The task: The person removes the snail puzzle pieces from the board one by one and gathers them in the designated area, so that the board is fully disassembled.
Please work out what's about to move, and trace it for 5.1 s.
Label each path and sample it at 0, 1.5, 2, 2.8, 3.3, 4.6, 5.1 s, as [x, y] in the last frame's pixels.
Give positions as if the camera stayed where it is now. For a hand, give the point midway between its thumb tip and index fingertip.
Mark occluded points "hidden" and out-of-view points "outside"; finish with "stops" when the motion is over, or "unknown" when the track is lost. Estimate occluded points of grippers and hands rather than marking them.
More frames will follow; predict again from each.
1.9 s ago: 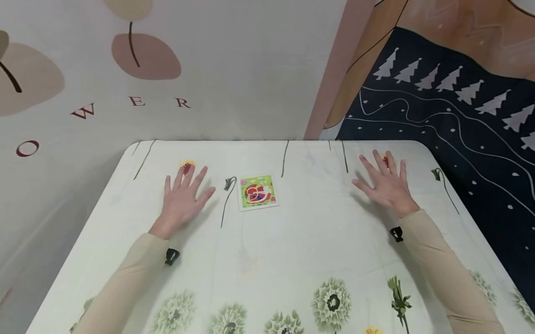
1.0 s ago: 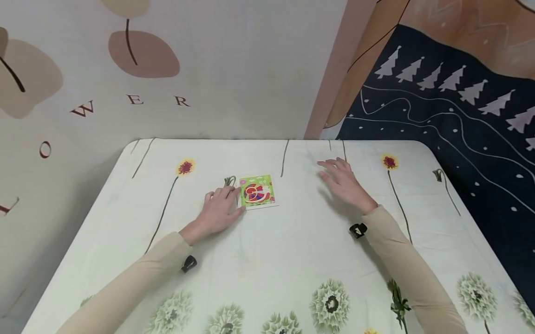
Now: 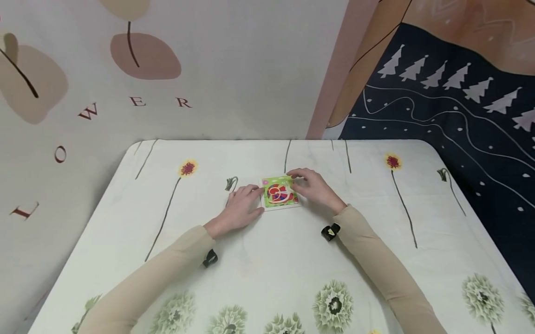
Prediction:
green puzzle piece with pink flower: [267, 183] [275, 178] [272, 178] [274, 178] [276, 176] [282, 173] [300, 172]
right hand: [282, 180] [264, 180] [264, 180] [265, 180] [267, 178] [283, 171] [301, 167]

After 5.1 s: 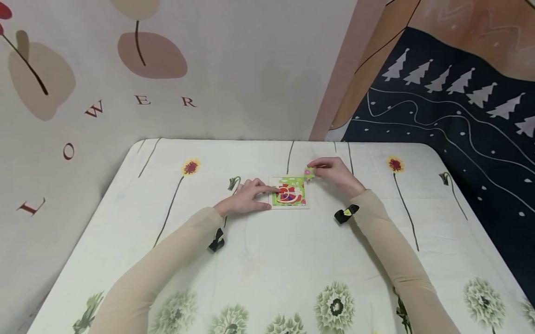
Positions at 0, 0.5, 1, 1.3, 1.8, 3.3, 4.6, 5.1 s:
green puzzle piece with pink flower: [309, 173] [322, 173] [324, 176] [324, 176] [324, 177] hidden [325, 177] [325, 177]
right hand: [304, 168] [315, 168] [318, 171] [317, 172] [316, 170] [286, 177] [276, 182] [279, 180]

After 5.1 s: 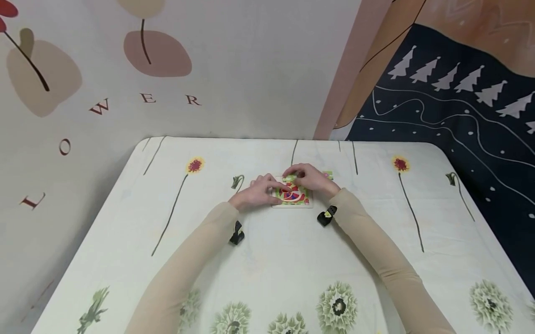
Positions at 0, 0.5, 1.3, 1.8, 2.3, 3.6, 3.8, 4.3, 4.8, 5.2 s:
green puzzle edge piece: [290, 179] [291, 179] [300, 175] [310, 174] [319, 172] [338, 175] stops
right hand: [282, 178] [285, 175] [295, 170] [305, 170] [313, 168] [333, 171] stops

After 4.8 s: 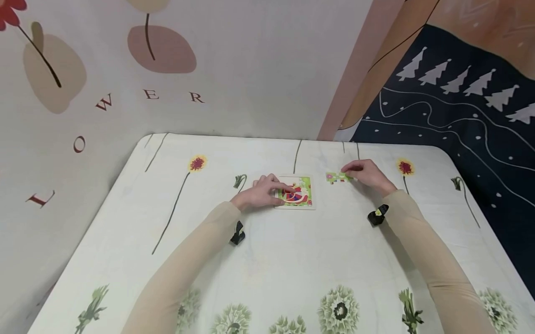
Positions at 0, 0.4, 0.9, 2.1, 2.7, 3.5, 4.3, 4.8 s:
right hand: [337, 172] [338, 171] [336, 169] [312, 172] [301, 174] [295, 180] [294, 182] [298, 178]

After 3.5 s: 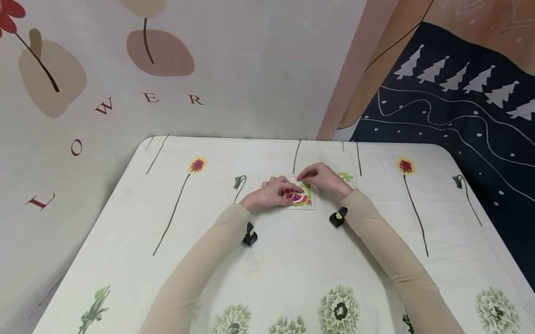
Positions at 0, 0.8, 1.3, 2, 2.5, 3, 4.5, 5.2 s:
lime green puzzle corner piece: [305, 183] [306, 183] [306, 181] [310, 179] [317, 178] [328, 176] [348, 176] [357, 178]
right hand: [294, 180] [294, 182] [298, 178] [304, 172] [311, 171] [322, 169] [342, 169] [350, 170]

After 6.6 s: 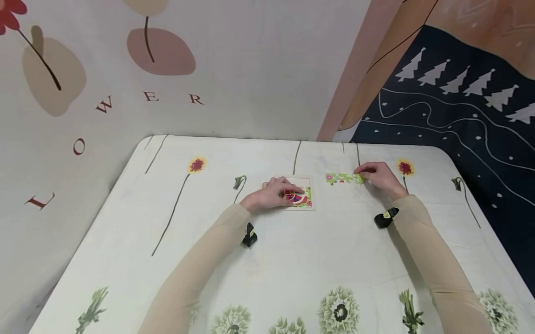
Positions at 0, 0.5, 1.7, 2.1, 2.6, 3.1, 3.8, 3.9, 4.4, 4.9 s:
right hand: [352, 172] [354, 170] [322, 177] [312, 177] [303, 183] [302, 187] [302, 187] [302, 187] [303, 185] [307, 180]

